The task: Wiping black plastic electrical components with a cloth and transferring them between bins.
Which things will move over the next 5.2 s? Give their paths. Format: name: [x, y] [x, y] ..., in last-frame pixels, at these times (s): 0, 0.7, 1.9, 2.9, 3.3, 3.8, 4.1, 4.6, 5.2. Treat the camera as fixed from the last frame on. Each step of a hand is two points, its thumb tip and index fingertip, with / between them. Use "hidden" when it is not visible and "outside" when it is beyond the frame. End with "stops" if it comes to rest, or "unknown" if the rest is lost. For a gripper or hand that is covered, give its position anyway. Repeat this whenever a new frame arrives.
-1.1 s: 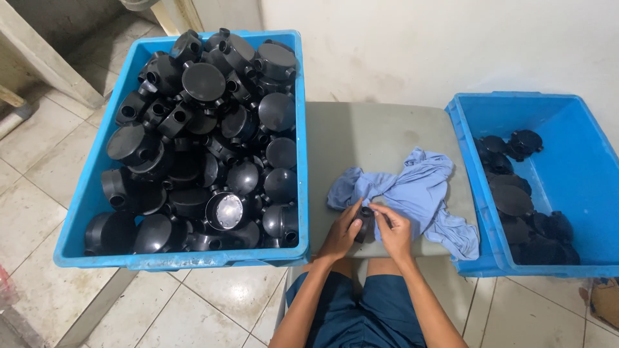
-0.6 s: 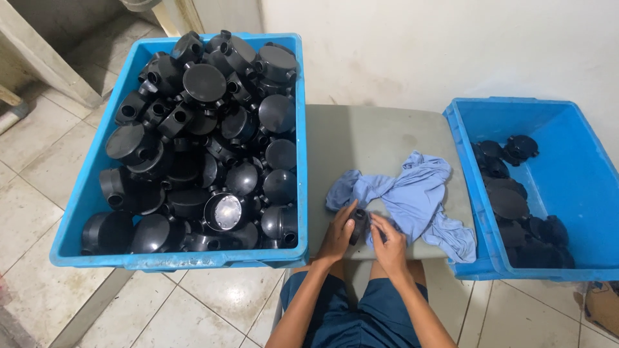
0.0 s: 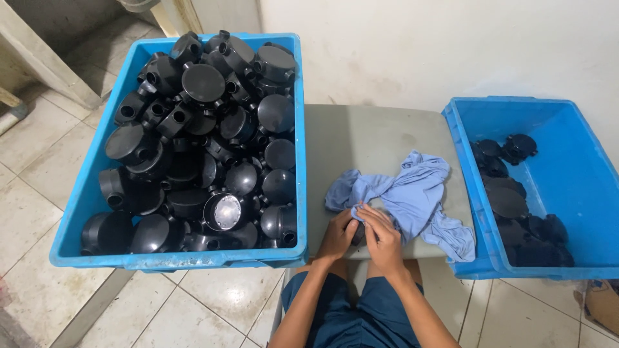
round black plastic junction box: [360, 232] [360, 234] [361, 224] [361, 225] [363, 229] [364, 229] [364, 229] [363, 228] [367, 221]
left hand: [360, 217]/[370, 207] [353, 220]/[363, 213] [361, 220]/[356, 210] [374, 238]/[357, 209] [373, 242]/[361, 215] [376, 255]/[364, 206] [370, 252]/[359, 202] [375, 244]/[357, 200] [375, 242]/[355, 199]
right hand: [365, 219]/[354, 211] [354, 250]/[360, 224] [365, 244]/[376, 221] [370, 242]/[378, 224] [417, 220]/[414, 217] [371, 235]/[359, 225] [368, 235]/[364, 217] [357, 249]/[355, 224] [362, 252]/[356, 239]

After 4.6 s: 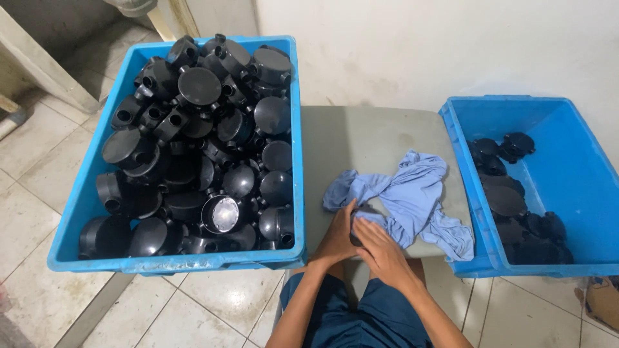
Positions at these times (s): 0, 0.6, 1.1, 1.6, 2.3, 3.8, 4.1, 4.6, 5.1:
round black plastic junction box: [362, 228] [365, 222] [369, 223] [367, 223] [360, 222] [361, 215] [362, 212] [384, 208] [479, 201]
left hand: [374, 244]/[355, 200] [374, 243]/[353, 200] [368, 244]/[360, 208] [368, 242]/[360, 208] [369, 240]/[352, 201] [361, 230]/[348, 202] [363, 230]/[348, 200] [382, 227]/[368, 197] [481, 219]/[469, 183]
right hand: [356, 249]/[353, 224] [361, 253]/[355, 239] [366, 243]/[358, 240] [364, 234]/[369, 211] [358, 218]/[369, 205] [385, 214]/[372, 202] [373, 227]/[377, 200] [390, 229]/[399, 198] [477, 226]/[503, 196]

